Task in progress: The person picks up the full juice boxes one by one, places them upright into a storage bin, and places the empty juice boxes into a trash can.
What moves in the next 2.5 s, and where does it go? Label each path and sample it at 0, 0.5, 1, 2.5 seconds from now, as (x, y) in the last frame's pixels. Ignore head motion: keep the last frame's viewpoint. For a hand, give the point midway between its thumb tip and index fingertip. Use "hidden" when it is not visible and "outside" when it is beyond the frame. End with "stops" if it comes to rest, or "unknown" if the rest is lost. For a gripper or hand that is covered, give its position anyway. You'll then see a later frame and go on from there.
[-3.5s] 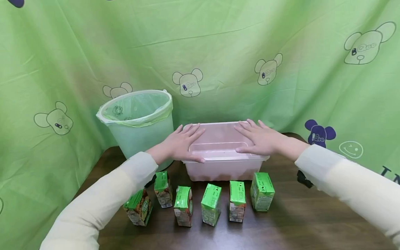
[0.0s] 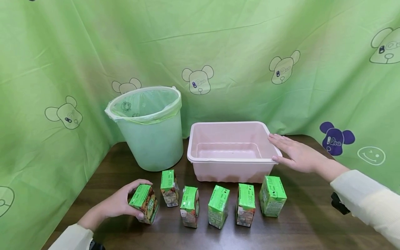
green-topped juice box: (144, 203) (145, 203) (142, 196) (191, 146)
left hand: (158, 198) (158, 198) (156, 190) (205, 138)

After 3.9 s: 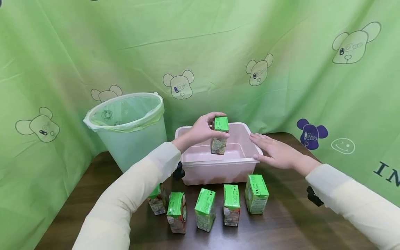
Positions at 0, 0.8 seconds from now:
green-topped juice box: (219, 135) (233, 142)
left hand: (238, 125) (249, 135)

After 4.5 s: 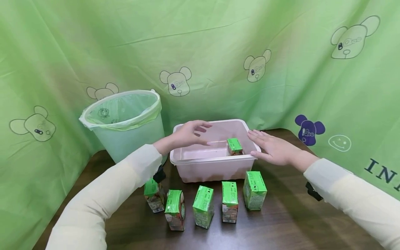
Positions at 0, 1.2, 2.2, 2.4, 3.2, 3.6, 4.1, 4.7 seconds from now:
green-topped juice box: (155, 196) (155, 196) (155, 196) (153, 192) (152, 194) (148, 192) (144, 179) (153, 160)
left hand: (222, 135) (172, 163) (168, 184) (169, 185) (170, 185) (166, 180) (161, 166) (167, 144)

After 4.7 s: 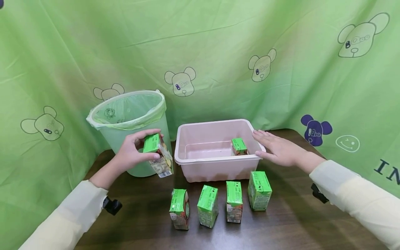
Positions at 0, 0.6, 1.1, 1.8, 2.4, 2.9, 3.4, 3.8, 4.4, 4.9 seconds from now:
green-topped juice box: (159, 156) (184, 138) (204, 132) (217, 139) (220, 143) (223, 145) (224, 147) stops
left hand: (171, 143) (198, 123) (220, 119) (233, 129) (237, 136) (239, 142) (241, 146) stops

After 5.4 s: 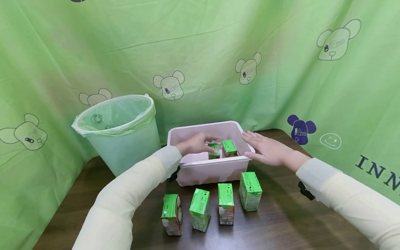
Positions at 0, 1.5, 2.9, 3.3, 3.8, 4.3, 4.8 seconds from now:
green-topped juice box: (172, 215) (172, 215) (172, 215) (172, 214) (172, 214) (169, 210) (166, 198)
left hand: (229, 145) (206, 150) (182, 200) (185, 206) (186, 206) (185, 201) (181, 186)

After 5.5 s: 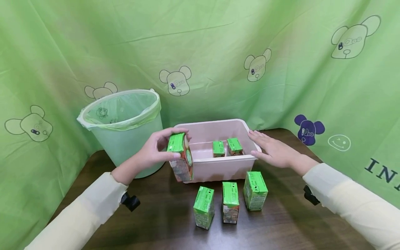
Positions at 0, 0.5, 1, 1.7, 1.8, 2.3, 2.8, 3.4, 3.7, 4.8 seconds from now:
green-topped juice box: (181, 157) (192, 131) (199, 132) (200, 140) (200, 141) (203, 144) (204, 145) (204, 147) stops
left hand: (195, 142) (205, 117) (214, 120) (216, 131) (216, 131) (218, 135) (219, 139) (220, 143) (220, 145) (220, 146)

